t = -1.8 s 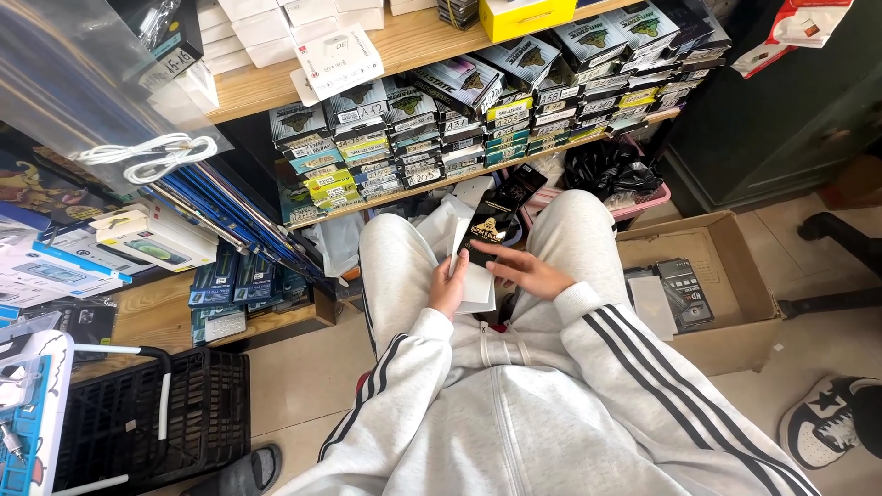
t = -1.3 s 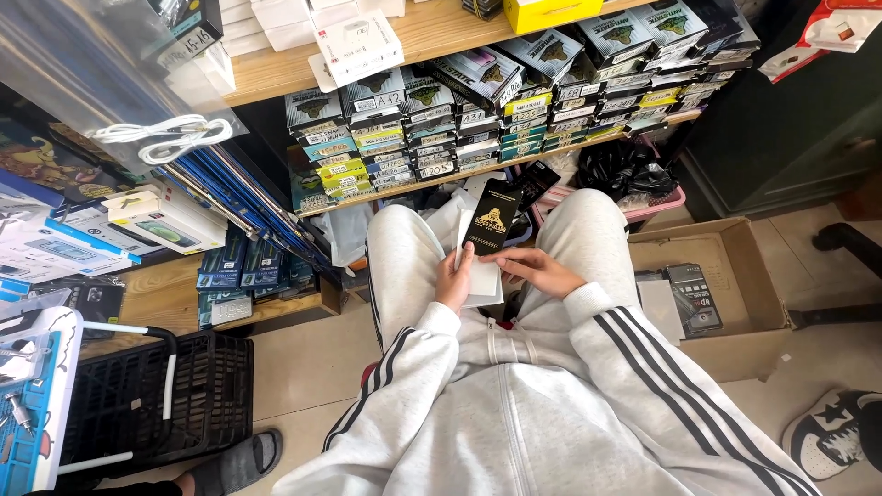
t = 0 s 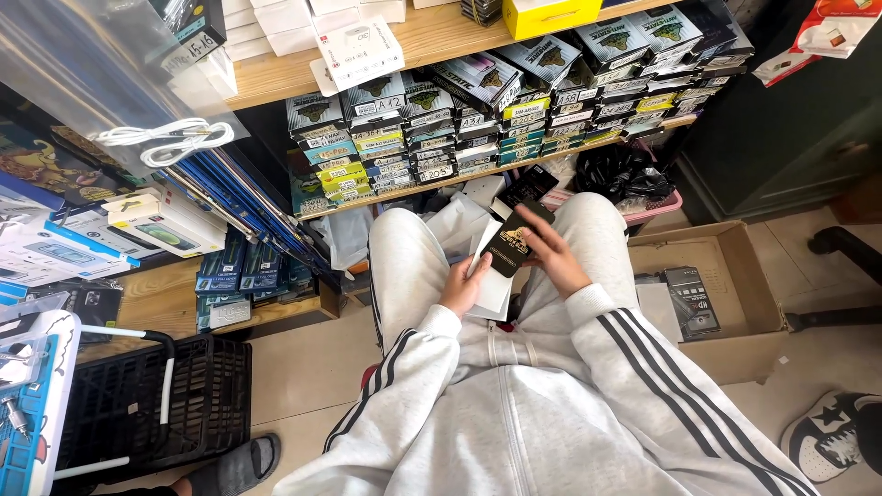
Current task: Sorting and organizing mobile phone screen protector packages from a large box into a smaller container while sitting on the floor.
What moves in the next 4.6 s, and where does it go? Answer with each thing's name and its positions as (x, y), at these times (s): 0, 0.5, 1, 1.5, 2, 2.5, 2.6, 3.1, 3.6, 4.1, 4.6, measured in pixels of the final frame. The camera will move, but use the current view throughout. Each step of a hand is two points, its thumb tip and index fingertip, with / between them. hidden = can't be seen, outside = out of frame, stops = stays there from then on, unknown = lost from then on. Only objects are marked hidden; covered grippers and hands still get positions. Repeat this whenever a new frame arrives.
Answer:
black screen protector with gold logo: (515, 240) (515, 235) (511, 241) (513, 240) (512, 231) (515, 238) (513, 238) (498, 227) (510, 238) (492, 222) (510, 235)
left hand: (494, 253)/(489, 279) (491, 254)/(488, 278) (494, 254)/(489, 280) (494, 253)/(489, 280) (489, 253)/(485, 277) (495, 253)/(488, 281) (493, 252)/(486, 280) (478, 246)/(479, 270) (490, 250)/(486, 275) (473, 245)/(475, 269) (489, 251)/(488, 275)
right hand: (520, 233)/(514, 212) (500, 264)/(487, 250) (511, 242)/(514, 209) (513, 238)/(509, 215) (497, 265)/(485, 248) (520, 233)/(534, 197) (515, 237)/(522, 202) (500, 261)/(488, 250) (520, 233)/(532, 198) (498, 268)/(487, 256) (520, 230)/(524, 200)

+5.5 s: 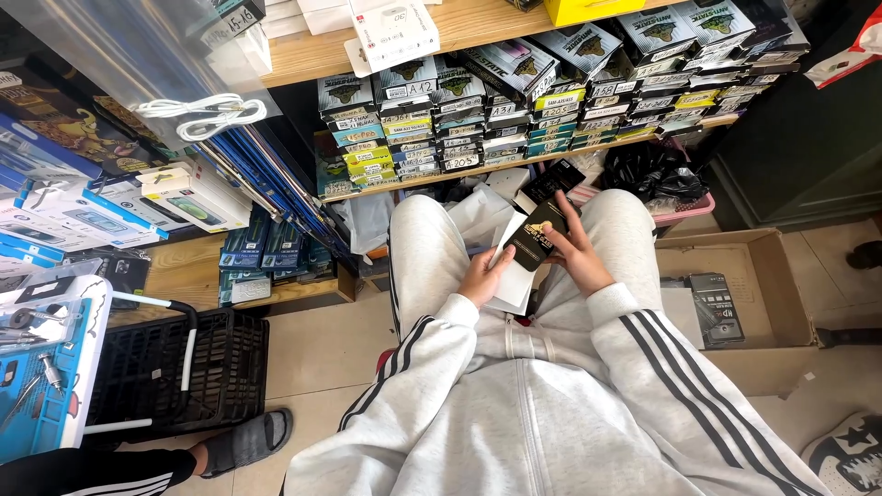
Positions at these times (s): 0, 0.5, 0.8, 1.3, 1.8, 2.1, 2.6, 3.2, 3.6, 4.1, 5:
black screen protector with gold logo: (539, 234) (539, 228) (541, 233) (534, 225) (541, 235) (528, 231) (518, 215) (539, 235) stops
left hand: (519, 245)/(511, 271) (513, 243)/(508, 269) (519, 245)/(512, 271) (510, 243)/(506, 267) (519, 244)/(512, 270) (509, 239)/(507, 263) (497, 236)/(500, 256) (517, 245)/(510, 270) stops
right hand: (543, 229)/(554, 195) (523, 260)/(510, 240) (542, 229)/(543, 201) (521, 259)/(511, 235) (548, 223)/(562, 191) (531, 241)/(525, 215) (523, 257)/(512, 252) (548, 225)/(564, 190) (520, 261)/(511, 236) (546, 226)/(548, 199) (540, 231)/(543, 199)

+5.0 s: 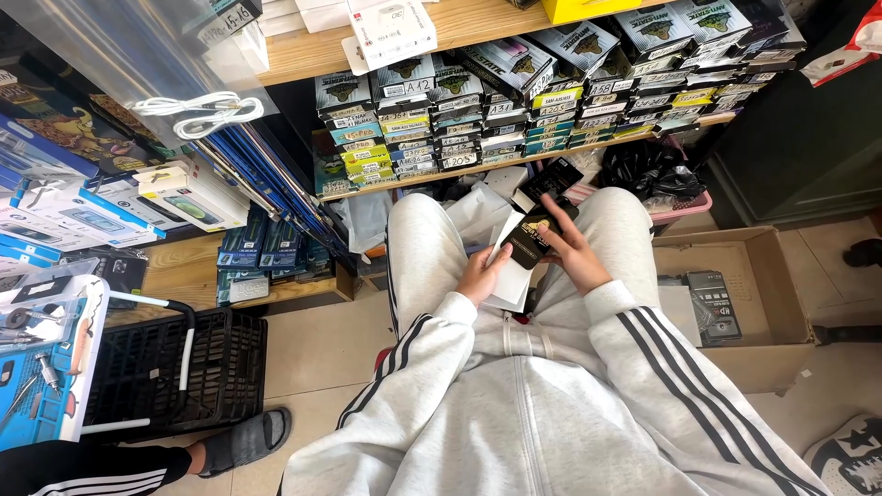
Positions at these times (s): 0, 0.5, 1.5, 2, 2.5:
black screen protector with gold logo: (537, 231) (531, 223) (541, 224) (523, 241) (531, 206)
white protective sleeve: (509, 269) (505, 264) (508, 266) (507, 282) (491, 275)
left hand: (515, 244)/(509, 268) (506, 240)/(504, 263) (521, 250)/(513, 265) (503, 242)/(504, 246) (493, 256)/(492, 251)
right hand: (538, 229)/(541, 197) (517, 258)/(507, 237) (541, 225)/(543, 224) (517, 239)/(527, 248) (542, 211)/(539, 202)

